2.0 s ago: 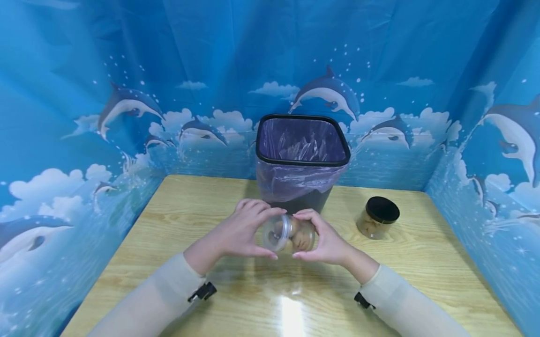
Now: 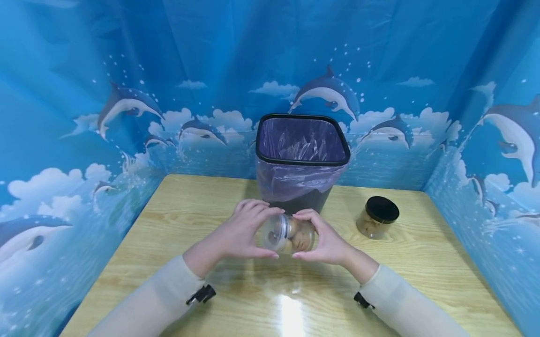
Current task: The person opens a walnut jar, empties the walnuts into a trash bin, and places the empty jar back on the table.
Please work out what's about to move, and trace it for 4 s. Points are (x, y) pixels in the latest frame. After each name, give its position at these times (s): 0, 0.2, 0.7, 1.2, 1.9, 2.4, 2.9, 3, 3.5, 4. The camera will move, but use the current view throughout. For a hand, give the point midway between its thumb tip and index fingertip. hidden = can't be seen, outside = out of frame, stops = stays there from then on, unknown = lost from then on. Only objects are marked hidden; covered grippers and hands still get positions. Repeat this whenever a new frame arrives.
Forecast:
clear plastic jar: (298, 234) (298, 234) (298, 234) (296, 232) (300, 231) (306, 231) (311, 229) (312, 228) (316, 228) (318, 228)
clear round jar lid: (273, 232) (272, 231) (271, 229) (263, 228) (249, 232) (241, 240) (239, 248) (239, 248) (236, 252) (235, 254)
walnuts: (298, 238) (298, 238) (297, 238) (295, 235) (299, 232) (304, 233) (310, 231) (311, 230) (316, 229) (317, 229)
left hand: (279, 234) (279, 233) (278, 229) (270, 227) (257, 231) (247, 240) (244, 248) (243, 248) (241, 251) (239, 253)
right hand: (294, 237) (295, 237) (296, 237) (299, 236) (306, 234) (312, 235) (317, 234) (318, 234) (322, 232) (324, 232)

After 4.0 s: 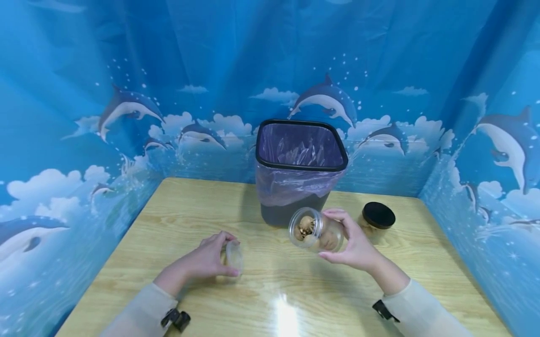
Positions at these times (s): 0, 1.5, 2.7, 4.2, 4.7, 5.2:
left hand: (237, 257) (228, 259) (234, 250) (262, 186) (267, 166) (270, 157)

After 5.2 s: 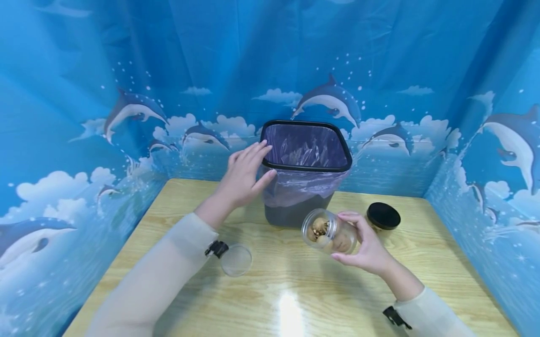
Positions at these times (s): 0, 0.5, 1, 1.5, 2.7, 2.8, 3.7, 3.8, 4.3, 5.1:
clear plastic jar: (329, 233) (333, 228) (337, 222) (347, 207) (362, 154) (363, 152) (361, 141) (360, 140) (358, 141) (355, 141)
walnuts: (329, 234) (332, 228) (336, 222) (346, 207) (360, 157) (361, 155) (359, 144) (359, 144) (356, 145) (354, 146)

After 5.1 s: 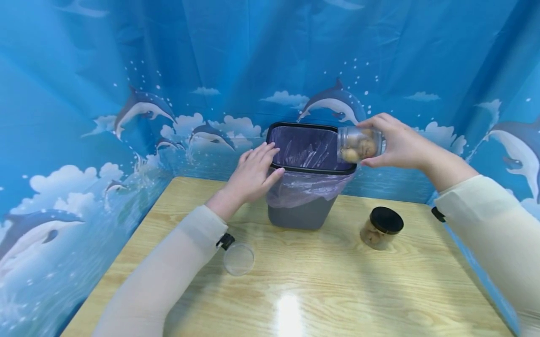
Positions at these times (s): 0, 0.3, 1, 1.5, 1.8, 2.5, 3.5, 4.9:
clear plastic jar: (361, 144) (360, 144) (356, 144) (355, 143) (354, 142) (354, 137) (355, 135) (356, 142)
walnuts: (359, 149) (360, 149) (357, 150) (345, 153) hidden hidden hidden hidden

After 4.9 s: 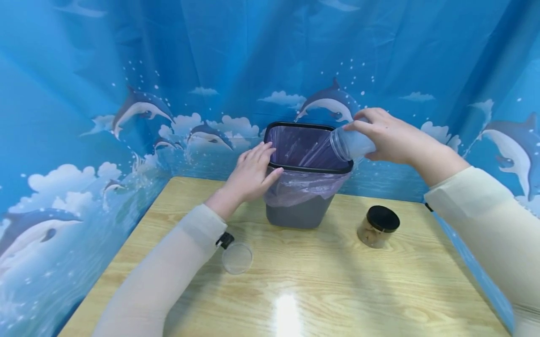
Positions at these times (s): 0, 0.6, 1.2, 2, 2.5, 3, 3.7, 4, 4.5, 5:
clear plastic jar: (352, 141) (353, 142) (357, 141) (366, 145) (372, 156) (368, 173) (358, 196) (355, 203) (348, 214) (342, 224)
right hand: (356, 145) (356, 145) (359, 145) (368, 150) (371, 163) (368, 183) (360, 202) (359, 209) (353, 218) (347, 231)

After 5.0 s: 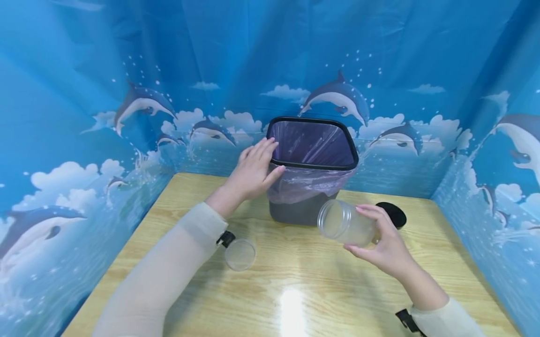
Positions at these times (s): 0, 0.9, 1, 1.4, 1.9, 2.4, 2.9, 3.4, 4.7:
clear plastic jar: (347, 223) (339, 235) (338, 236) (337, 239) stops
right hand: (351, 230) (344, 241) (344, 242) (343, 244) stops

